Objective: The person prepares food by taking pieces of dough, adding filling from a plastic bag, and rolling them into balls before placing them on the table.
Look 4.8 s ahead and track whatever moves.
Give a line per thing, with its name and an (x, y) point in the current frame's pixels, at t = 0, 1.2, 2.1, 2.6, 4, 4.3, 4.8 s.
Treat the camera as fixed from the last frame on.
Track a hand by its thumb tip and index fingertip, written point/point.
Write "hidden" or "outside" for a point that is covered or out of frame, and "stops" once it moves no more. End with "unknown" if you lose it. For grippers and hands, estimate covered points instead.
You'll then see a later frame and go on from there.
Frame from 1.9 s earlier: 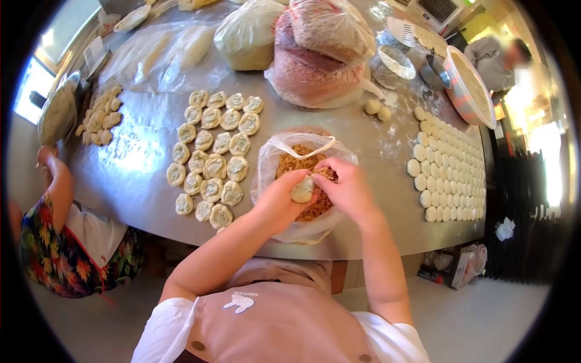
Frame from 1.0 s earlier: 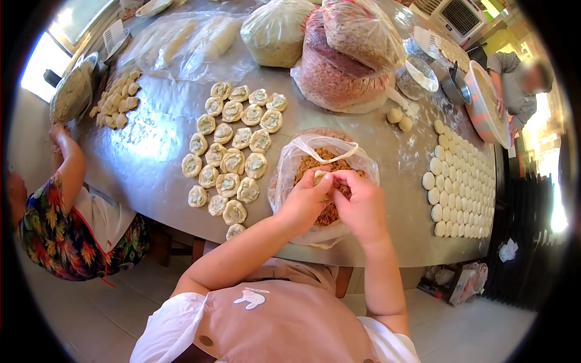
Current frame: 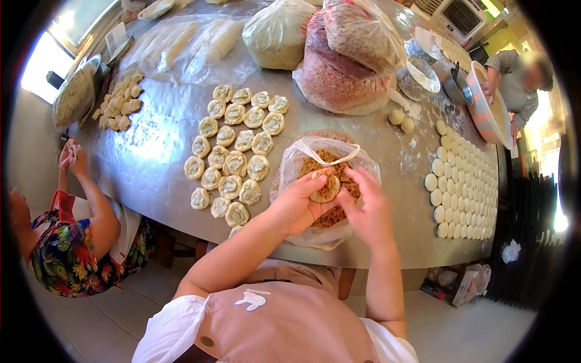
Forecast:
filled dough piece: (325, 188) (330, 198) hidden hidden (305, 195) (316, 215) (358, 192)
left hand: (321, 175)/(333, 169) (336, 199)/(347, 189) (343, 197)/(356, 191) (331, 187)/(347, 166) (315, 186)/(332, 168) (320, 195)/(339, 197) (320, 177)/(338, 189)
right hand: (337, 196)/(352, 170) (336, 202)/(333, 189) (358, 202)/(338, 170) (364, 184)/(370, 157) (333, 211)/(311, 182) (346, 207)/(312, 187) (338, 205)/(310, 184)

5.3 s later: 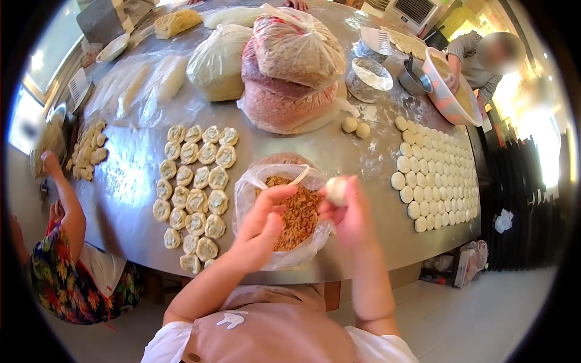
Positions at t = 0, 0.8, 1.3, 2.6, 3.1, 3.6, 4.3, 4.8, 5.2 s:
filled dough piece: (337, 191) (372, 134) stops
filled dough piece: (190, 263) (190, 263) (190, 263) (181, 258) (269, 223) (266, 214) (272, 217) (272, 213) (280, 226)
left hand: (279, 210)/(293, 190) (211, 219)/(220, 211) (185, 252)/(190, 242) (182, 255)/(189, 241) (263, 211)/(277, 206) (265, 205)/(280, 200) (277, 210)/(285, 204) (275, 209)/(282, 203) (278, 214)/(291, 205)
right hand: (350, 181)/(331, 181) (365, 145)/(371, 124) (369, 165)/(385, 144) (275, 235)/(276, 215) (283, 211)/(288, 202) (277, 225)/(275, 207) (283, 223)/(283, 208) (282, 222)/(285, 205) (266, 242)/(282, 201)

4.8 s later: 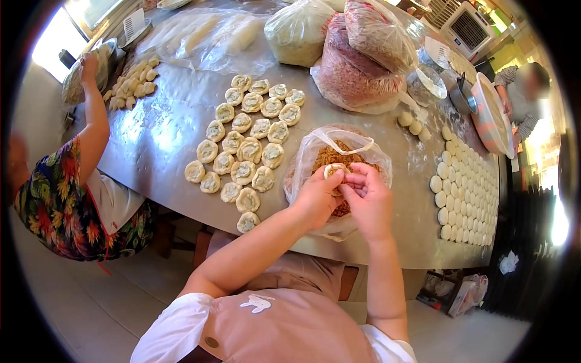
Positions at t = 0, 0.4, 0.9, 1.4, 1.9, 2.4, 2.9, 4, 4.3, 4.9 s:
filled dough piece: (335, 173) (344, 185) (346, 189) (357, 188) (353, 186) (348, 183) (333, 182) (344, 193) (348, 188) (438, 155)
left hand: (339, 170)/(344, 167) (344, 173)/(356, 169) (347, 179)/(357, 170) (354, 183)/(366, 167) (351, 161)/(350, 139) (363, 175)/(366, 183) (345, 162)/(362, 170) (334, 158)/(360, 155) (350, 163)/(365, 159) (349, 169)/(353, 145)
right hand: (344, 183)/(351, 168) (331, 197)/(351, 161) (358, 176)/(348, 171) (394, 172)/(364, 151) (362, 170)/(355, 164) (423, 184)/(392, 139) (359, 182)/(329, 181) (381, 183)/(336, 180) (374, 180)/(341, 173) (432, 147)/(435, 150)

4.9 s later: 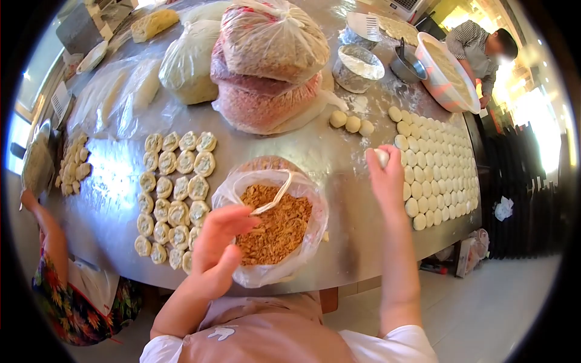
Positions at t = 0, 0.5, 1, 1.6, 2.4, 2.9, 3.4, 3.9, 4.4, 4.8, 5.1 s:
filled dough piece: (380, 158) (375, 131) (376, 130) (379, 131) (368, 145) stops
filled dough piece: (196, 286) (196, 286) (196, 286) (196, 286) (196, 286) (194, 288) (195, 293) (255, 245) (248, 234) (245, 238) (244, 239)
left hand: (239, 246)/(243, 210) (226, 250)/(226, 232) (237, 268)/(236, 247) (219, 280)/(217, 259) (167, 282)/(158, 270) (204, 291)/(191, 283) (205, 292)/(215, 271) (248, 223)/(265, 216) (252, 220)/(268, 213) (252, 224)/(267, 217) (241, 225)/(256, 217)
right hand: (369, 151)/(377, 151) (368, 142)/(376, 128) (366, 142)/(374, 118) (374, 140)/(381, 124) (331, 206)/(332, 188) (244, 252)/(242, 224) (262, 248)/(258, 232) (260, 243)/(257, 224) (260, 237)/(252, 219) (260, 240)/(255, 222) (268, 237)/(271, 211)

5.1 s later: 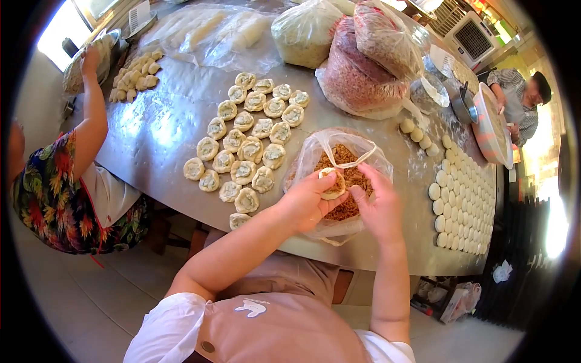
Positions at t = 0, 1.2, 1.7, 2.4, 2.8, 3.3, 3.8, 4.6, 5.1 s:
filled dough piece: (331, 183) (359, 198) (348, 191) (331, 179) (324, 191) (329, 199) (322, 216) (321, 221) (361, 191)
left hand: (332, 171)/(343, 170) (353, 192)/(363, 183) (351, 182)/(355, 158) (315, 148)/(341, 161) (316, 162)/(341, 167) (347, 192)/(357, 187) (332, 214)/(333, 201) (313, 159)/(307, 207) (330, 143)/(355, 180)
right hand: (353, 189)/(363, 166) (395, 186)/(365, 158) (346, 190)/(357, 161) (338, 187)/(337, 161) (345, 190)/(326, 175) (357, 192)/(320, 196) (325, 209)/(331, 197) (380, 216)/(385, 206) (359, 201)/(370, 177)

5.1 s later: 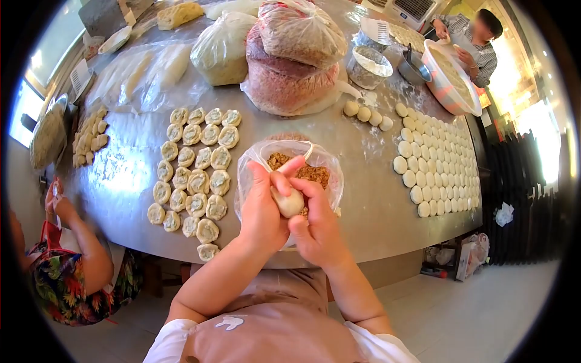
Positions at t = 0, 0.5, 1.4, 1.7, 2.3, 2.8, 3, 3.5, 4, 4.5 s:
filled dough piece: (289, 201) (306, 176) (394, 128) (395, 126) (395, 127) (395, 127) (395, 127) (395, 127) (395, 127) hidden
stack of pink filling bags: (294, 58) (294, 58) (294, 58) (294, 58) (294, 58) (294, 58) (294, 58) (292, 54) (272, 42) (262, 50)
bag of pale green paste: (221, 52) (221, 52) (221, 52) (221, 52) (221, 52) (221, 52) (221, 52) (221, 52) (212, 39) (170, 49)
left hand: (245, 162)/(280, 192) (315, 162)/(323, 158) (258, 189)/(260, 182) (250, 199)/(252, 191) (175, 237)/(157, 227) (164, 230)/(158, 231) (155, 218)/(143, 212) (227, 62)/(215, 82) (207, 51)/(209, 73) (177, 155)/(183, 156)
right hand: (288, 212)/(296, 183) (323, 170)/(299, 161) (388, 135)/(391, 119) (388, 134)/(397, 112) (284, 198)/(289, 173) (290, 159)/(301, 149) (319, 106)/(334, 99) (317, 96)/(318, 88) (286, 85)/(288, 81) (307, 92)/(306, 93)

